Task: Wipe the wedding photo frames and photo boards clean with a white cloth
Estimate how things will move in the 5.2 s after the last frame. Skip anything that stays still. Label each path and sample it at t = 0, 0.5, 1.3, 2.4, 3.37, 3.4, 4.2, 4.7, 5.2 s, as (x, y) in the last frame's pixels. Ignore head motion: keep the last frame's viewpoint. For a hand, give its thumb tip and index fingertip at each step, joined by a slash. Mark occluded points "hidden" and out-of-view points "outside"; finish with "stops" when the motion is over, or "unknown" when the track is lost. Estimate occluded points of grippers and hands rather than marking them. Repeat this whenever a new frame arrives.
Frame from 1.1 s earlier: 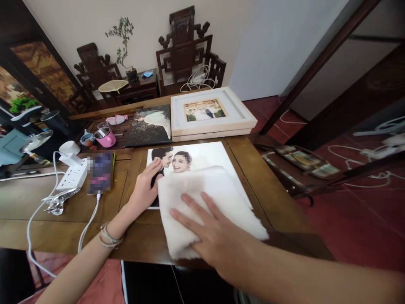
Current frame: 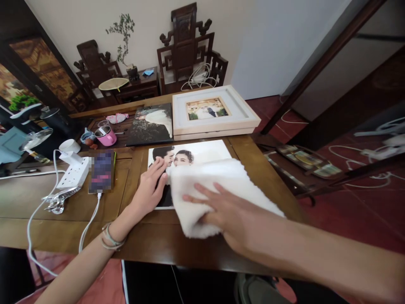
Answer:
white folded cloth: (218, 196) (170, 151) (239, 207) (225, 169) (231, 188) (226, 179) (224, 207) (203, 153) (207, 193)
right hand: (224, 230)/(199, 229) (169, 159)/(156, 168) (246, 244)/(229, 248) (228, 195)/(206, 196) (238, 221)/(213, 221) (234, 211)/(209, 211) (228, 244)/(209, 244) (198, 175)/(180, 172) (210, 229)/(187, 224)

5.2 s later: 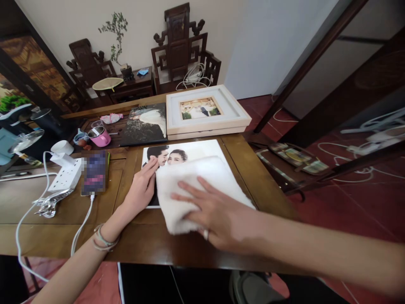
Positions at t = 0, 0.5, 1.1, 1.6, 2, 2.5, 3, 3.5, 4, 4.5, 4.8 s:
white folded cloth: (199, 193) (189, 151) (195, 180) (191, 161) (206, 194) (177, 171) (207, 177) (161, 149) (222, 154) (207, 181) (214, 147)
left hand: (155, 174)/(164, 160) (156, 174)/(162, 162) (155, 175)/(165, 161) (156, 175)/(164, 162) (155, 175)/(163, 161) (141, 166)/(146, 150) (161, 176)/(164, 164) (161, 175)/(168, 166) (161, 176)/(164, 163) stops
right hand: (202, 228)/(180, 223) (181, 170)/(168, 167) (195, 214)/(172, 207) (184, 181)/(167, 175) (202, 242)/(179, 230) (172, 199)/(158, 195) (207, 202)/(186, 201) (154, 159)/(148, 166) (216, 163)/(203, 164) (215, 212)/(187, 212) (212, 158)/(196, 158)

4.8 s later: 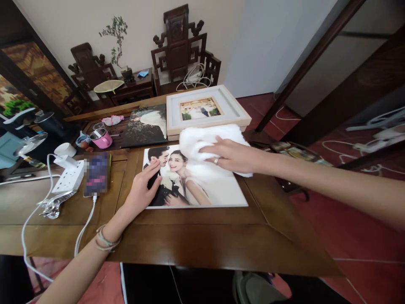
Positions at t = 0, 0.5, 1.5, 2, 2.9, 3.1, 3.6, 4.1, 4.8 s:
white folded cloth: (214, 148) (226, 198) (226, 194) (210, 144) (205, 145) (206, 151) (209, 204) (195, 147) (196, 166)
right hand: (212, 158)/(196, 159) (242, 231)/(222, 236) (242, 224)/(221, 230) (206, 156)/(195, 158) (202, 158)/(187, 159) (205, 170)/(188, 169) (215, 239)/(194, 236) (191, 165)/(178, 163) (199, 188)/(178, 185)

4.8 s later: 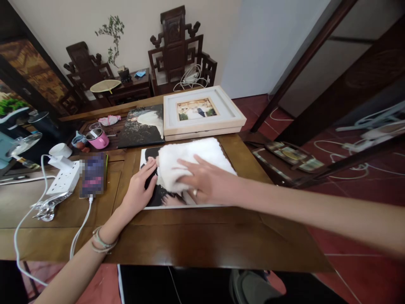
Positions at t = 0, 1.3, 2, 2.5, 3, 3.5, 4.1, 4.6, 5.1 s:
white folded cloth: (194, 165) (181, 147) (200, 168) (178, 195) (200, 163) (178, 149) (231, 186) (210, 143) (226, 201)
left hand: (158, 176)/(161, 163) (156, 175)/(161, 164) (156, 175)/(162, 162) (140, 168)/(145, 152) (159, 177)/(162, 166) (159, 178)/(164, 169) (160, 177)/(163, 165) stops
right hand: (197, 188)/(176, 185) (173, 163)/(162, 159) (197, 193)/(177, 187) (178, 230)/(164, 226) (185, 173)/(173, 177) (163, 158)/(160, 165) (236, 213)/(223, 216) (199, 152)/(193, 155) (237, 232)/(213, 234)

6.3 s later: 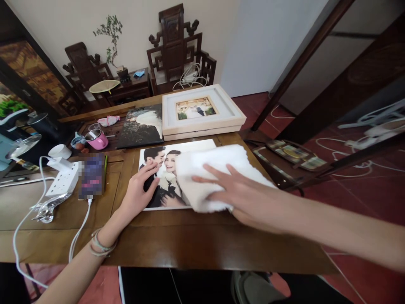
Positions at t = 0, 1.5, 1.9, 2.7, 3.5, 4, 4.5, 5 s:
white folded cloth: (220, 177) (208, 146) (234, 218) (219, 181) (193, 150) (201, 195) (182, 151) (198, 210)
left hand: (159, 178)/(163, 169) (159, 178)/(162, 168) (158, 178)/(161, 166) (155, 175)/(160, 163) stops
right hand: (235, 204)/(204, 206) (223, 167)/(198, 168) (243, 252)/(216, 253) (228, 211)/(202, 211) (194, 172)/(175, 169) (200, 228)/(180, 224) (182, 173)/(162, 167) (190, 249)/(176, 241)

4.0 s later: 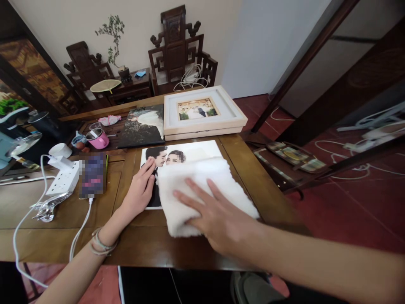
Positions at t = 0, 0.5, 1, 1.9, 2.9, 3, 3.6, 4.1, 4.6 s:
white folded cloth: (202, 195) (183, 151) (200, 210) (203, 205) (201, 205) (205, 185) (165, 151) (220, 155) (218, 176)
left hand: (154, 175)/(160, 161) (154, 176)/(159, 162) (153, 176)/(159, 162) (153, 176)/(159, 161) (153, 174)/(157, 161) (156, 176)/(160, 162) (157, 177)/(162, 170) (157, 177)/(161, 163) unknown
right hand: (201, 228)/(181, 224) (184, 173)/(164, 167) (191, 249)/(177, 241) (187, 242)/(176, 235) (206, 239)/(184, 236) (211, 216)/(185, 213) (165, 163)/(147, 166) (227, 177)/(202, 175) (232, 203)/(203, 207)

